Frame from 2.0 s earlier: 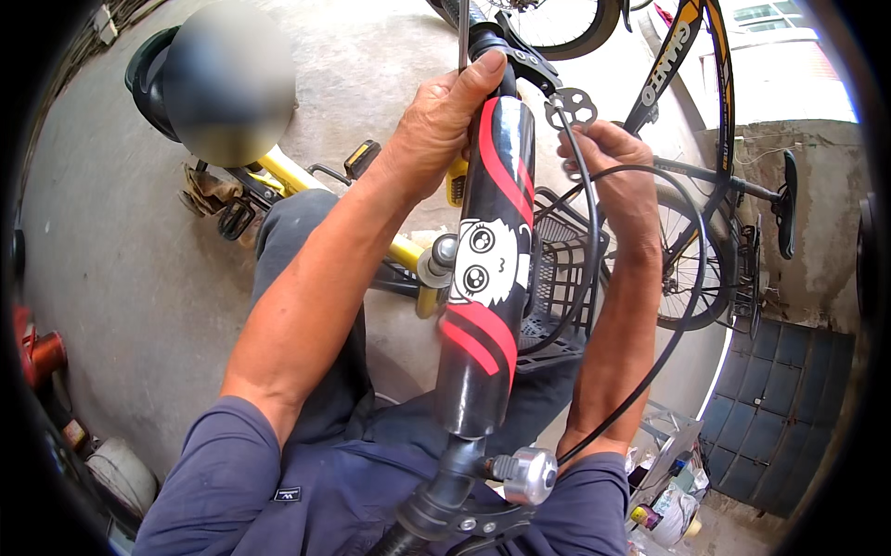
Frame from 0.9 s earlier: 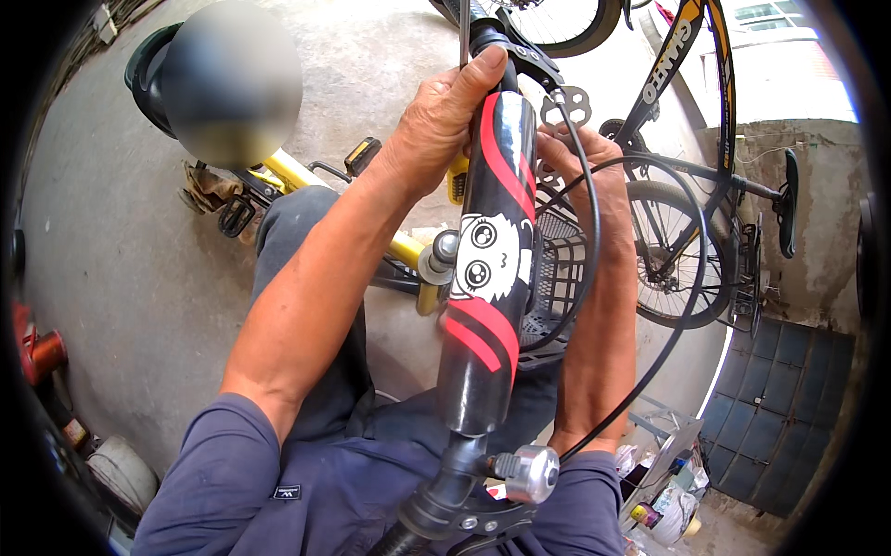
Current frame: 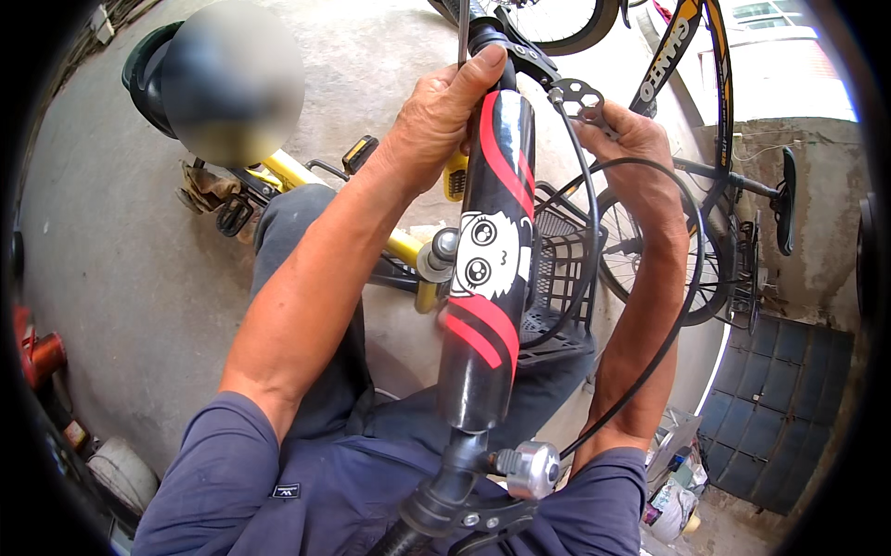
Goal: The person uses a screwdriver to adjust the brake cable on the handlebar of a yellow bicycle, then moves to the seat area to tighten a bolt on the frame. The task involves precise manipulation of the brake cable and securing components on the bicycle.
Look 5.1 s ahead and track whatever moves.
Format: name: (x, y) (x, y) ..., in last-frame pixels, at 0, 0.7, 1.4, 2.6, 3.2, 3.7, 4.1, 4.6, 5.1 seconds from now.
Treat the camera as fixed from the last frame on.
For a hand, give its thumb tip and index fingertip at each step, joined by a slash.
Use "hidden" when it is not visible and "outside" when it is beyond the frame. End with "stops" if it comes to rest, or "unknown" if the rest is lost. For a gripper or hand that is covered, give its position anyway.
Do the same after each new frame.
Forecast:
yellow-handled screwdriver: (461, 100) (462, 100) (464, 89) (464, 88) (464, 94) (466, 89) (406, 71) (517, 26) (495, 51)
flat multi-hole metal wrench: (599, 118) (564, 128) (565, 129) (590, 128) (565, 129) (571, 129) (572, 126) (555, 122) (515, 121)
small yellow bicycle with basket: (422, 256) (424, 256) (420, 256) (417, 257) (417, 255) (418, 255) (417, 254) (385, 244) (373, 224)
left hand: (496, 50)/(512, 100) (497, 52)/(514, 102) (501, 55)/(511, 103) (498, 55)/(516, 105) (492, 53)/(515, 105) (500, 55)/(515, 102) (452, 42)/(441, 74) (545, 22)/(541, 19) (527, 67)/(515, 62)
right hand: (576, 125)/(578, 124) (542, 129)/(538, 131) (539, 129)/(538, 130) (574, 139)/(570, 134) (541, 130)/(533, 127) (551, 120)/(543, 120) (557, 120)/(551, 125) (542, 116)/(531, 128) (513, 130)/(503, 116)

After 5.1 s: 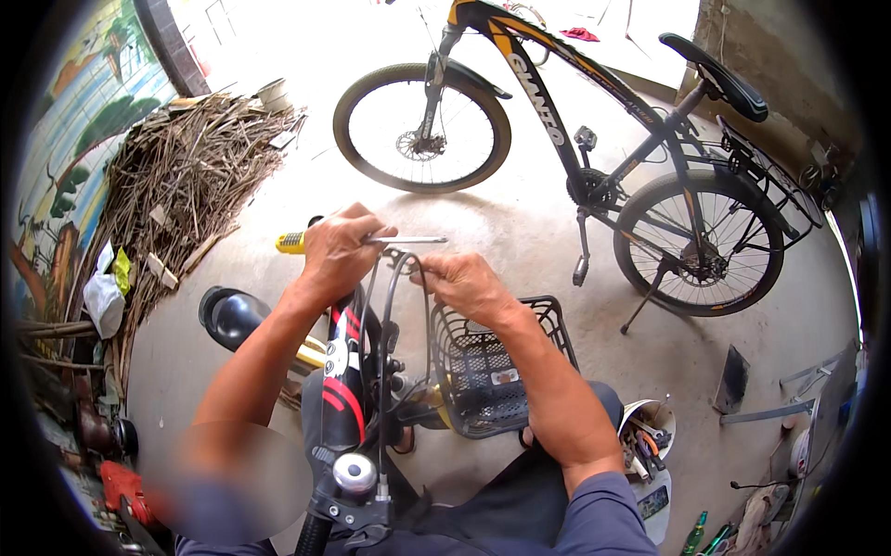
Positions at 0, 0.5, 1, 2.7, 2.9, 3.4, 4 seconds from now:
flat multi-hole metal wrench: (418, 268) (412, 277) (430, 268) (427, 249) (422, 256) (415, 257) (400, 274)
right hand: (416, 276)/(411, 270) (414, 279)/(405, 272) (433, 274)/(424, 262) (435, 255)/(431, 251) (430, 262)/(425, 255) (421, 258)/(421, 253) (404, 283)/(406, 287)

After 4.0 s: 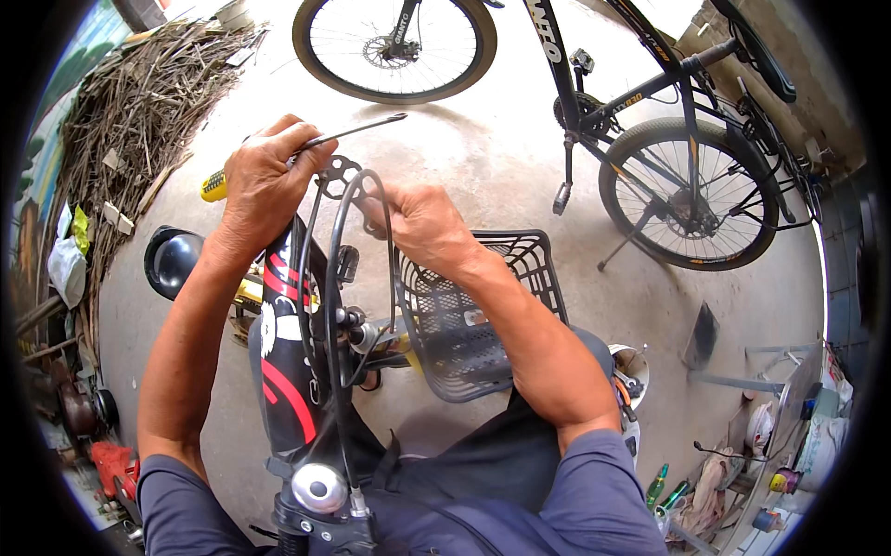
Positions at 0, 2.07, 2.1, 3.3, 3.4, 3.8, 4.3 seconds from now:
yellow-handled screwdriver: (299, 147) (316, 166) (316, 166) (313, 162) stops
flat multi-hole metal wrench: (359, 197) (379, 207) (379, 207) (394, 181) (395, 177) (371, 206) (387, 191)
left hand: (329, 144)/(322, 147) (343, 166)/(335, 162) (343, 166)/(335, 162) (348, 162)/(333, 163) stops
right hand: (364, 208)/(366, 212) (381, 224)/(375, 220) (379, 227)/(374, 223) (401, 190)/(393, 174) (401, 184)/(393, 168) (375, 226)/(369, 228) (391, 197)/(385, 193)

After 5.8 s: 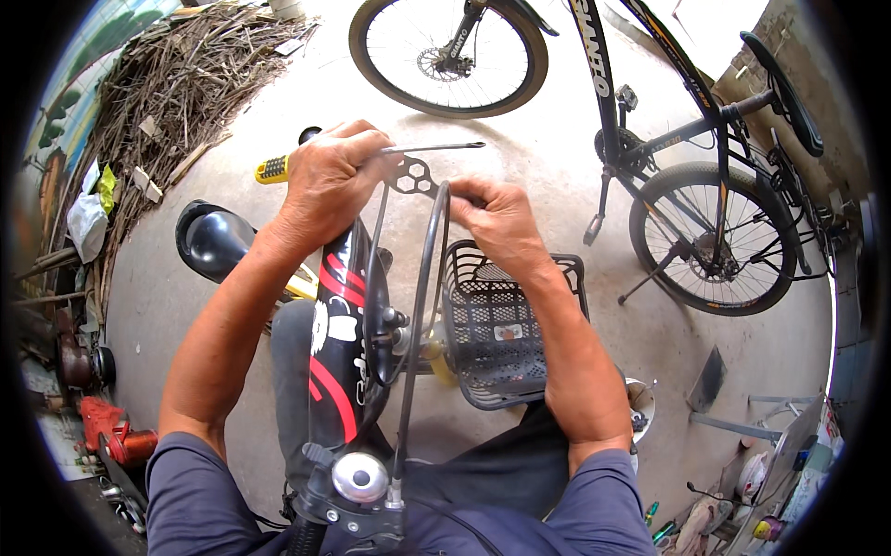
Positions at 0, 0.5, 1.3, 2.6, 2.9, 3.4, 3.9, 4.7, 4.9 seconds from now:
yellow-handled screwdriver: (370, 153) (369, 152) (368, 151) (354, 84) (355, 102) stops
small yellow bicycle with basket: (347, 310) (344, 312) (339, 319) (349, 311) (355, 312) (366, 320) stops
left hand: (392, 158)/(389, 157) (392, 156)/(382, 151) (393, 156)/(384, 149) (376, 81)/(365, 93) (370, 106)/(359, 116) (366, 95)/(358, 107) stops
right hand: (440, 202)/(435, 195) (442, 198)/(439, 191) (440, 197)/(440, 186) (449, 203)/(443, 193) (447, 203)/(442, 195) (457, 206)/(450, 194) (432, 219)/(430, 219) (431, 221)/(430, 222) (433, 213)/(433, 211)

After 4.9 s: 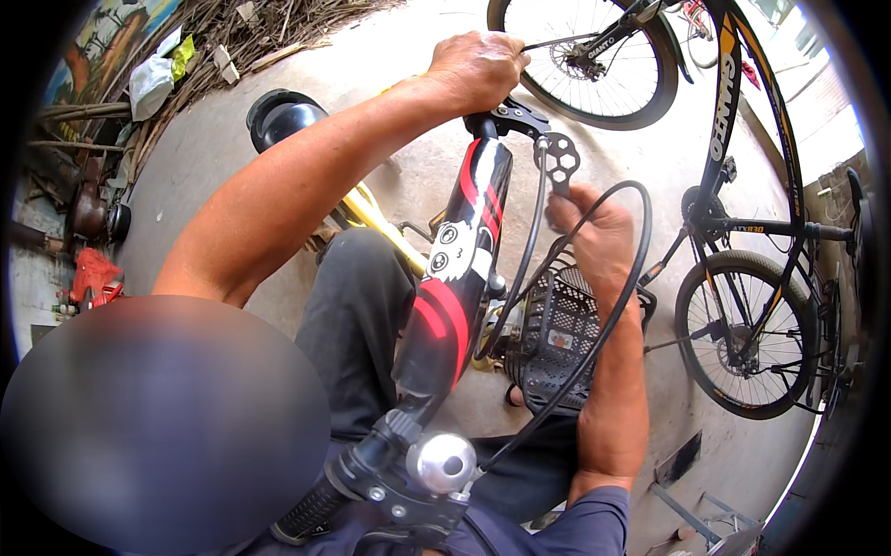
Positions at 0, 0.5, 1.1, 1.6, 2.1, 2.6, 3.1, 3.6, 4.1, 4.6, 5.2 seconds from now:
yellow-handled screwdriver: (507, 53) (501, 49) hidden hidden (815, 90) (772, 73) (820, 167) (827, 122) (784, 100) (774, 160) (778, 187)
flat multi-hole metal wrench: (561, 189) (563, 181) (655, 243) (590, 317) hidden hidden hidden hidden hidden hidden hidden
small yellow bicycle with basket: (434, 275) (431, 273) (436, 275) (442, 296) (419, 295) (419, 295) (419, 295) (398, 313) (357, 311) (363, 305) (357, 295)
left hand: (528, 54)/(510, 62) (525, 54)/(509, 59) (573, 3)/(545, 8) (652, 47)/(602, 60) unknown
right hand: (550, 198)/(548, 196) (555, 197)/(550, 185) (647, 227)/(642, 218) (648, 273)/(642, 264) (756, 205)/(715, 170) (834, 166)/(776, 72) unknown

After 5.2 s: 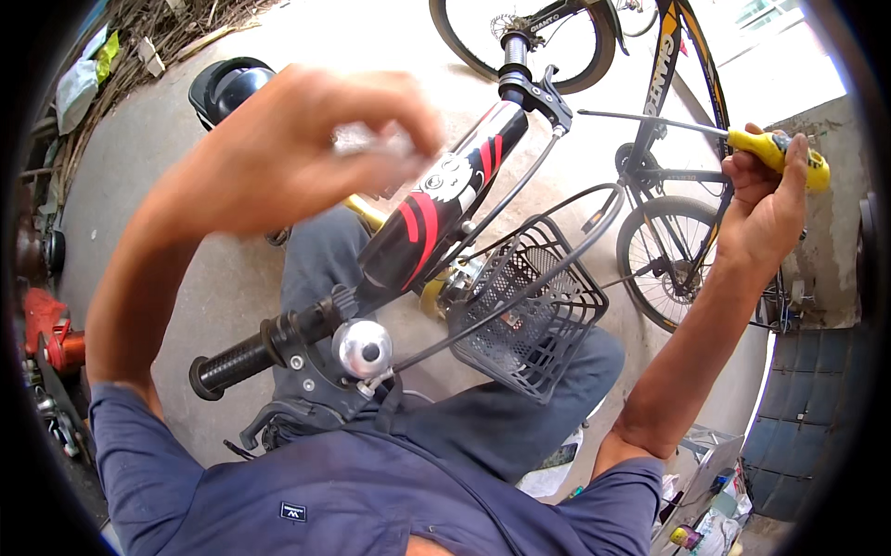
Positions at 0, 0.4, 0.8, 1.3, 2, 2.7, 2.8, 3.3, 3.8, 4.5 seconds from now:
yellow-handled screwdriver: (721, 135) (698, 90) (684, 68) (662, 39) (661, 40) (653, 16) (652, 16) (647, 19) (641, 13) (628, 5)
left hand: (401, 167)/(416, 150) (546, 106)/(554, 91) (531, 103)/(533, 91) (531, 102)/(527, 84) (542, 99)/(543, 86) (528, 100)/(527, 96) (534, 99)/(535, 98) (533, 98)/(529, 97) stops
right hand: (793, 138)/(768, 129) (766, 77)/(749, 65) (748, 55)/(738, 47) (722, 13)/(718, 15) outside/(709, 7) outside outside outside outside outside

